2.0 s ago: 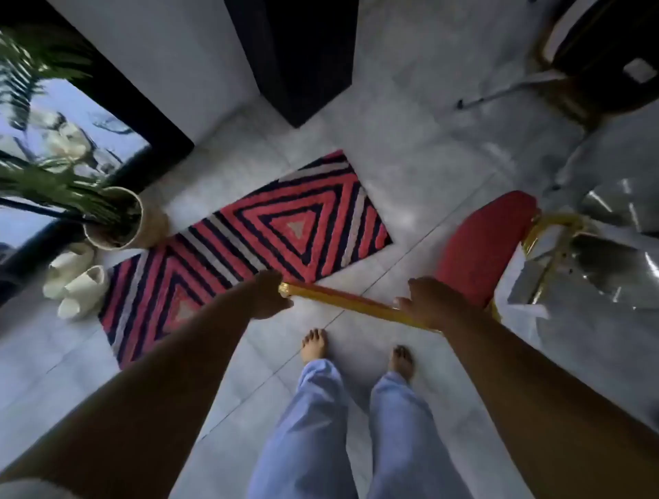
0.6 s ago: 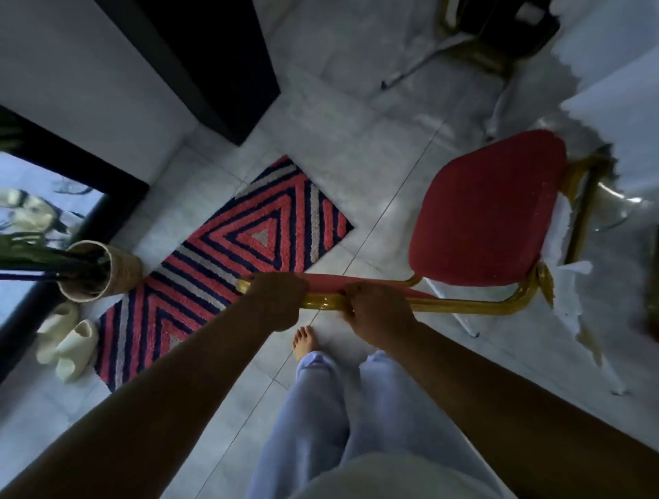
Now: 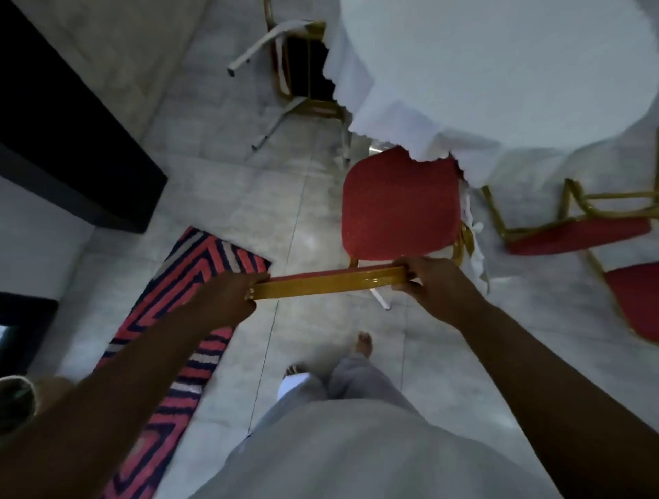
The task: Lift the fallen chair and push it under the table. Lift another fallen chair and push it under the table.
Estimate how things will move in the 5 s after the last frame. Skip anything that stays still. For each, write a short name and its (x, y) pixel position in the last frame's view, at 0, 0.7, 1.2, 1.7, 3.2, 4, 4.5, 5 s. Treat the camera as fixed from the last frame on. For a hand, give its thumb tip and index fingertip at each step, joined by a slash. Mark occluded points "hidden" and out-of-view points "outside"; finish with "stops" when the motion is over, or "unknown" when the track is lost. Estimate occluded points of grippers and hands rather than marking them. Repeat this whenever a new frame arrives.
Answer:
red chair with gold frame and white-wrapped legs: (399, 216) (454, 226) (457, 226) (452, 224) (454, 206) (462, 204) stops
left hand: (250, 306)/(272, 278) (434, 304)/(444, 272) (486, 272)/(495, 257) (531, 283)/(522, 236) (549, 178)/(503, 157) outside outside outside
right hand: (394, 287)/(397, 270) (612, 309)/(609, 288) (647, 306)/(642, 289) (642, 299)/(635, 270) (657, 201)/(633, 218) outside outside outside

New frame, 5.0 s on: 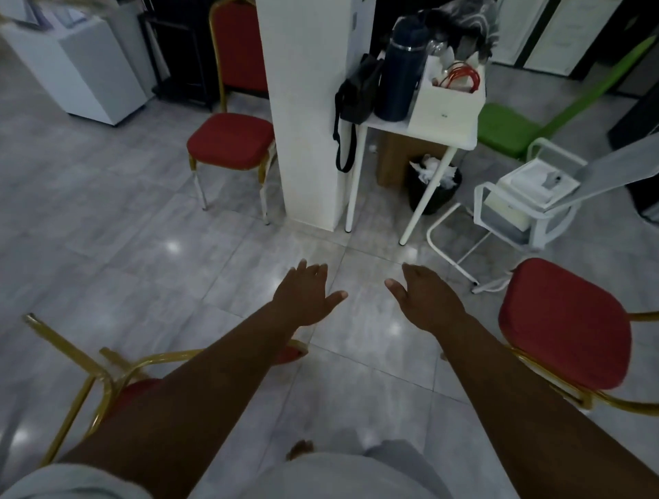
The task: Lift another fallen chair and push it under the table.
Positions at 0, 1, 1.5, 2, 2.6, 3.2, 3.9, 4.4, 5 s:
red chair with gold frame and legs: (139, 391) (139, 391) (139, 391) (139, 391) (139, 391) (139, 391) (153, 409) (75, 406) outside
left hand: (344, 292)/(322, 263) (276, 150)/(251, 150) (195, 131)/(166, 141) (146, 197)/(127, 226) (185, 288)/(196, 323) (268, 316)/(284, 336) (286, 341)/(280, 350) (225, 315)/(223, 321) (136, 282)/(120, 306)
right hand: (391, 281)/(407, 271) (291, 127)/(296, 124) (203, 108)/(201, 107) (118, 169)/(102, 173) (139, 286)/(122, 305) (239, 325)/(231, 342) (250, 341)/(246, 350) (206, 314)/(200, 324) (33, 247)/(24, 259)

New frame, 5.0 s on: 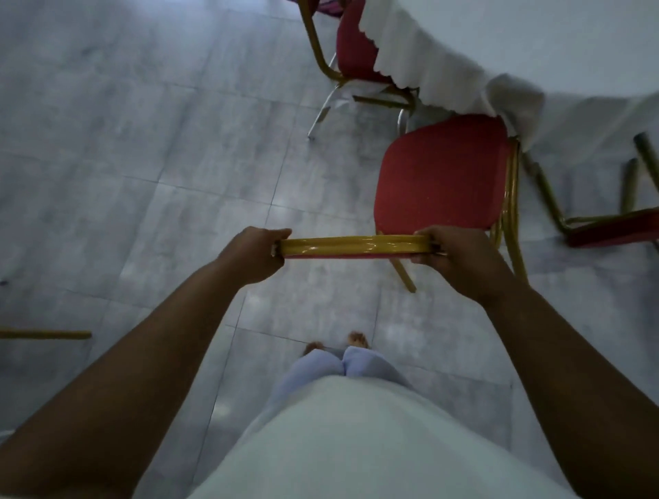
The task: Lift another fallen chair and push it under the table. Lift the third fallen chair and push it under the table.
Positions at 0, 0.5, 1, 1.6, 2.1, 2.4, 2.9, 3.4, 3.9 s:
red chair with gold frame and legs: (441, 187) (488, 199) (523, 213) (502, 204) (495, 203) (490, 190) (485, 184) (479, 184) (479, 184)
left hand: (281, 255)/(291, 228) (441, 272)/(444, 260) (553, 281)/(554, 275) (572, 278)/(575, 250) (614, 236)/(576, 207) (581, 201)/(556, 168) (585, 165)/(559, 135) outside/(626, 118) outside
right hand: (413, 261)/(413, 244) (571, 296)/(572, 274) outside outside outside outside outside outside outside

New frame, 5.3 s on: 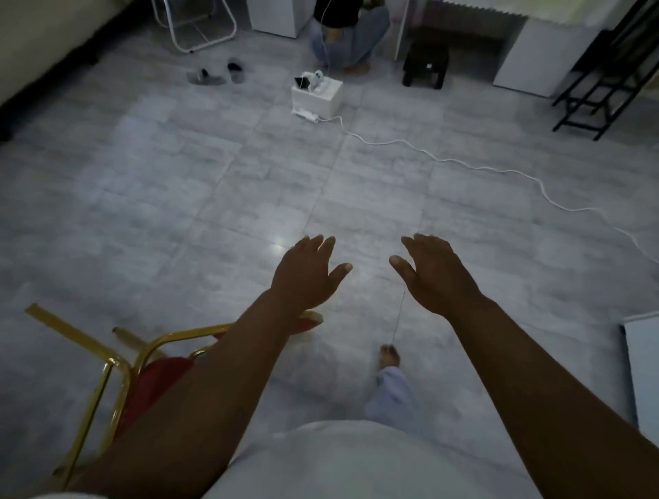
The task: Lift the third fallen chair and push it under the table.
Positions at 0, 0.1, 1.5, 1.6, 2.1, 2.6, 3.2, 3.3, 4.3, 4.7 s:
red chair with gold frame and legs: (154, 389) (154, 389) (154, 389) (154, 389) (154, 389) (154, 389) (162, 403) (167, 398) (69, 401) (8, 386)
left hand: (348, 264)/(329, 236) (356, 235)/(336, 211) (149, 101)/(121, 117) (138, 110)/(112, 135) (136, 222)/(116, 255) (225, 278)/(245, 309) (291, 307)/(303, 314) (300, 310)/(309, 318) (193, 277)/(195, 280) (95, 244)/(100, 260)
right hand: (395, 259)/(407, 239) (400, 223)/(408, 206) (143, 65)/(137, 72) (123, 79)/(112, 85) (71, 181)/(47, 199) (139, 294)/(129, 320) (249, 312)/(247, 329) (254, 316)/(253, 330) (174, 279)/(173, 289) (50, 243)/(42, 258)

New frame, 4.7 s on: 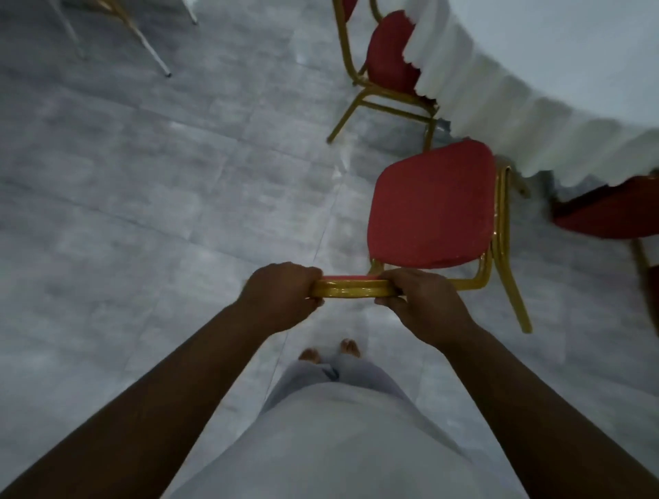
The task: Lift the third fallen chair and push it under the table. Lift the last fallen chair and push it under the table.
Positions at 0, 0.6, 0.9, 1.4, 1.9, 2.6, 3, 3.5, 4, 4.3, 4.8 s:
red chair with gold frame and legs: (432, 214) (477, 226) (507, 234) (514, 234) (510, 234) (507, 226) (503, 213) (503, 204) (507, 200) (519, 203) (519, 203)
left hand: (324, 300)/(319, 285) (459, 329)/(462, 310) (498, 340)/(498, 306) (557, 324)/(556, 300) (630, 343)/(613, 288) outside/(623, 233) (656, 229)/(614, 190) (653, 193)/(612, 157) (648, 189)/(609, 154) outside outside
right hand: (379, 300)/(379, 280) (524, 341)/(522, 322) outside outside outside outside outside outside outside outside outside

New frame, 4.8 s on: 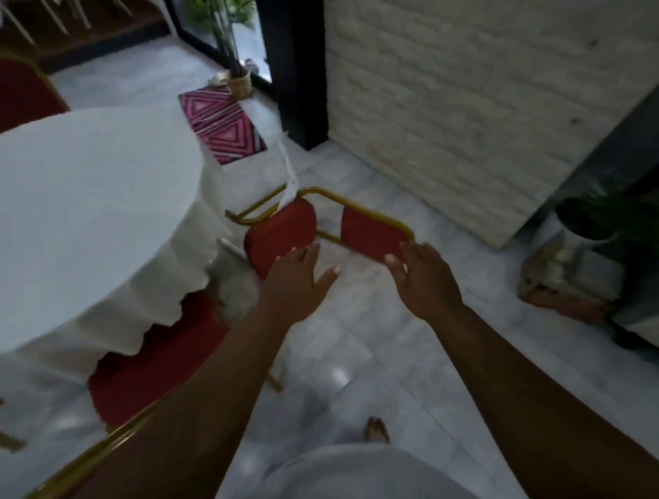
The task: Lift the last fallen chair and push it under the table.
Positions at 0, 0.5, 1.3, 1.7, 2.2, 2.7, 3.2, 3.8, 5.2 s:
red chair with gold frame and white-wrapped legs: (283, 233) (283, 233) (283, 233) (283, 233) (283, 233) (283, 233) (283, 233) (283, 233) (265, 176)
left hand: (338, 267)/(316, 243) (449, 190)/(424, 191) (484, 97)/(465, 94) (475, 69)/(452, 70) (413, 45)/(393, 48) (339, 45)/(317, 55) (335, 90)/(324, 108) (388, 180)/(391, 201) (359, 130)/(356, 134)
right hand: (391, 256)/(404, 248) (500, 191)/(510, 199) (520, 84)/(524, 91) (503, 60)/(501, 62) (437, 31)/(434, 33) (346, 28)/(339, 31) (315, 72)/(304, 84) (367, 174)/(356, 186) (352, 130)/(349, 136)

